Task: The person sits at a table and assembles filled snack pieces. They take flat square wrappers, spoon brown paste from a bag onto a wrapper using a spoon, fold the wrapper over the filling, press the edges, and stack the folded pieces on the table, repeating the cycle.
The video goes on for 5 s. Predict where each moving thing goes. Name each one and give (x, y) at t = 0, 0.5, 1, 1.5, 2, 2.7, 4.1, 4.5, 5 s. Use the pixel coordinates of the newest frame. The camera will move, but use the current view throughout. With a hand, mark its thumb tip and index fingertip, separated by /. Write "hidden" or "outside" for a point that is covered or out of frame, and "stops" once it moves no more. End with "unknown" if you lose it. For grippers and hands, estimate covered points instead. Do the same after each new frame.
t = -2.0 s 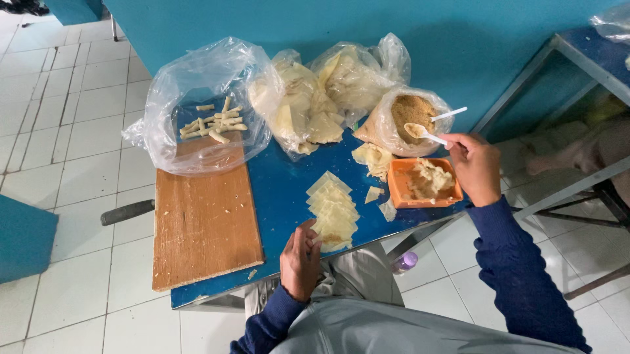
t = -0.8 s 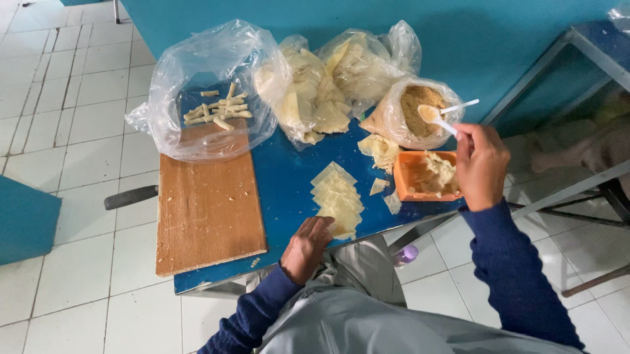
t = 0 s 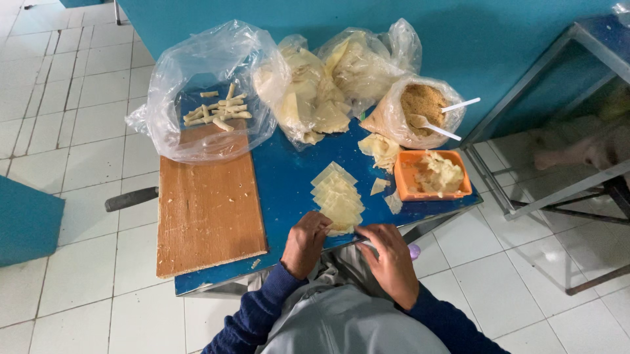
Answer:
pale square pastry wrapper: (340, 227) (337, 233) (338, 227) (338, 225) (340, 223) (340, 223) (318, 139) hidden hidden
left hand: (327, 229)/(327, 223) (335, 243)/(334, 230) (331, 225)/(332, 225) (336, 226)/(337, 222) (334, 225)/(338, 218) (334, 228)/(333, 217) (346, 248)/(351, 223) (345, 250)/(354, 225) (339, 250)/(349, 227)
right hand: (359, 245)/(360, 228) (345, 239)/(345, 230) (346, 227)/(347, 222) (343, 231)/(344, 224) (344, 228)/(344, 218) (347, 227)/(346, 218) (330, 135)/(326, 110) (438, 107)/(430, 101) (443, 135)/(444, 131)

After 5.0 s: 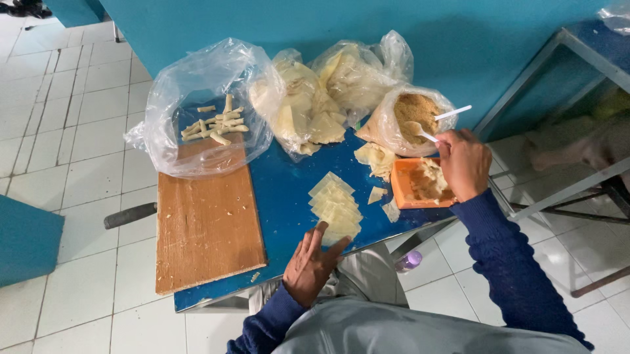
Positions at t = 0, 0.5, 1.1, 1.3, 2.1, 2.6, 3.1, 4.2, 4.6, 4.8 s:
white plastic spoon: (426, 136) (415, 131) (375, 200) (355, 228) (350, 234) (371, 212) (422, 131) stops
left hand: (339, 259)/(349, 236) (338, 259)/(347, 237) (321, 242)/(311, 233) (323, 242)/(313, 238) (323, 236)/(319, 240) (330, 235)/(327, 230) (334, 242)/(332, 227) (332, 241)/(336, 229) (332, 244)/(338, 231) (335, 247)/(337, 229)
right hand: (438, 141)/(439, 138) (424, 134)/(423, 131) (401, 212)/(393, 202) (379, 233)/(373, 227) (384, 245)/(372, 235) (401, 225)/(396, 217) (435, 139)/(437, 128) (351, 244)/(355, 224) (344, 244)/(345, 222) (344, 244)/(341, 224)

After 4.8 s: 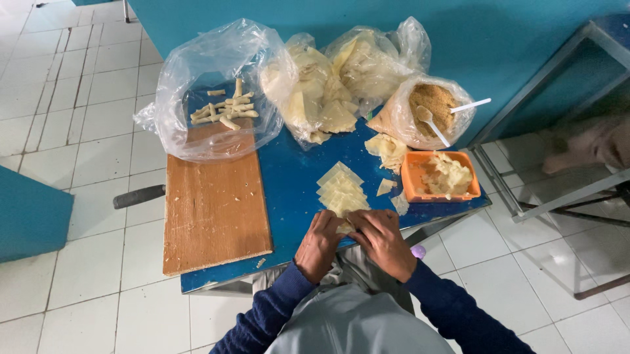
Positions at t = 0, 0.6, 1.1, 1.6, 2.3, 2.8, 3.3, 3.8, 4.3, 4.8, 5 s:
pale square pastry wrapper: (345, 227) (345, 220) (344, 221) (342, 217) (343, 217) (343, 216) (343, 211) (336, 200) hidden hidden hidden
left hand: (340, 238)/(343, 220) (339, 220)/(341, 217) (339, 224)/(340, 220) (338, 217)/(337, 214) (339, 220)/(336, 213) (338, 219)/(336, 211) (340, 240)/(342, 219) (349, 244)/(346, 220) (353, 248)/(359, 221) (345, 239)/(347, 215) (339, 235)/(342, 216)
right hand: (350, 235)/(347, 215) (354, 217)/(351, 211) (349, 226)/(350, 219) (349, 219)/(346, 211) (348, 219)/(348, 211) (352, 220)/(349, 210) (361, 221)/(347, 198) (346, 203)/(333, 180) (323, 109)/(316, 84) (437, 138)/(443, 128) (443, 135)/(443, 127)

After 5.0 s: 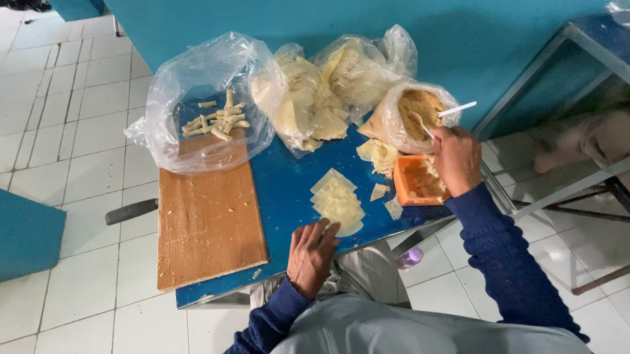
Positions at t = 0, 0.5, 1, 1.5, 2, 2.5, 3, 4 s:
white plastic spoon: (423, 126) (428, 139) (409, 154) (356, 218) (355, 222) (425, 119) stops
left hand: (336, 242)/(337, 223) (326, 231)/(315, 221) (318, 226)/(319, 220) (324, 228)/(320, 215) (325, 223)/(327, 213) (327, 220)/(328, 212) (327, 220)/(327, 210) (331, 220)/(332, 205)
right hand: (434, 138)/(433, 130) (442, 146)/(438, 138) (429, 167)/(426, 158) (378, 226)/(371, 219) (388, 237)/(371, 221) (435, 130)/(433, 119) (366, 226)/(369, 221) (363, 225)/(366, 217)

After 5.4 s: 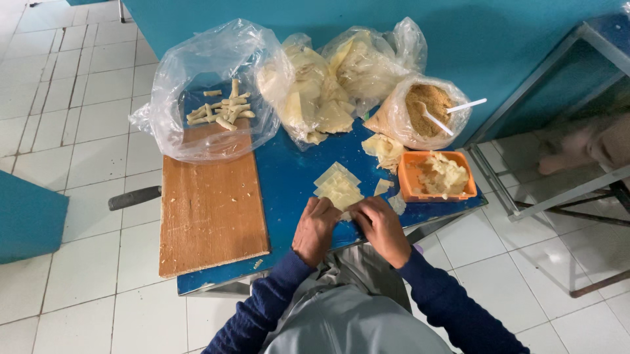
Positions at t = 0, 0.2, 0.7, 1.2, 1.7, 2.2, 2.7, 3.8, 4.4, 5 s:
pale square pastry wrapper: (345, 214) (343, 214) (341, 216) (341, 214) (341, 212) (340, 210) (339, 197) (342, 202) (342, 215) (349, 220)
left hand: (336, 219)/(339, 214) (337, 209)/(339, 209) (338, 213)/(339, 212) (336, 210)/(337, 209) (339, 217)/(340, 208) (336, 221)/(334, 205) (345, 238)/(343, 214) (340, 208)/(336, 195) (341, 220)/(338, 209) (345, 224)/(342, 212)
right hand: (356, 213)/(352, 208) (352, 212)/(349, 206) (349, 218)/(349, 213) (350, 215)/(348, 208) (350, 210)/(348, 205) (359, 222)/(346, 205) (363, 197)/(340, 171) (349, 208)/(352, 174) (445, 205)/(448, 192) (372, 223)/(370, 214)

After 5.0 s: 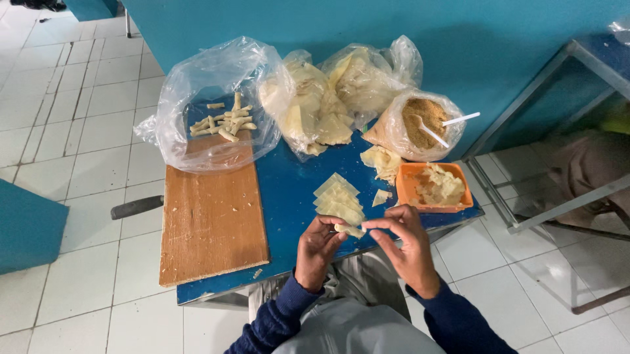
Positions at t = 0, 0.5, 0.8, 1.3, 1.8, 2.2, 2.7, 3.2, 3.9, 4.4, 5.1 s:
white plastic spoon: (430, 132) (430, 132) (430, 132) (430, 132) (430, 132) (430, 132) (430, 132) (430, 132) (437, 146) (441, 144) (355, 218)
pale square pastry wrapper: (348, 230) (344, 237) (348, 237) (344, 240) (346, 240) (357, 242) (343, 232) hidden hidden hidden hidden
left hand: (345, 234)/(342, 222) (348, 241)/(344, 231) (348, 243)/(345, 234) (348, 244)/(346, 234) (348, 245)/(346, 237) (349, 246)/(349, 237) (337, 238)/(334, 227) (317, 229)/(311, 213) (328, 223)/(320, 219) (326, 225)/(322, 213) (327, 224)/(319, 208)
right hand: (372, 233)/(369, 224) (360, 241)/(353, 234) (362, 243)/(357, 237) (353, 243)/(355, 234) (358, 243)/(354, 239) (357, 254)/(359, 226) (350, 242)/(345, 227) (316, 142)/(308, 118) (452, 152)/(450, 149) (459, 154)/(454, 147) (379, 222)/(373, 216)

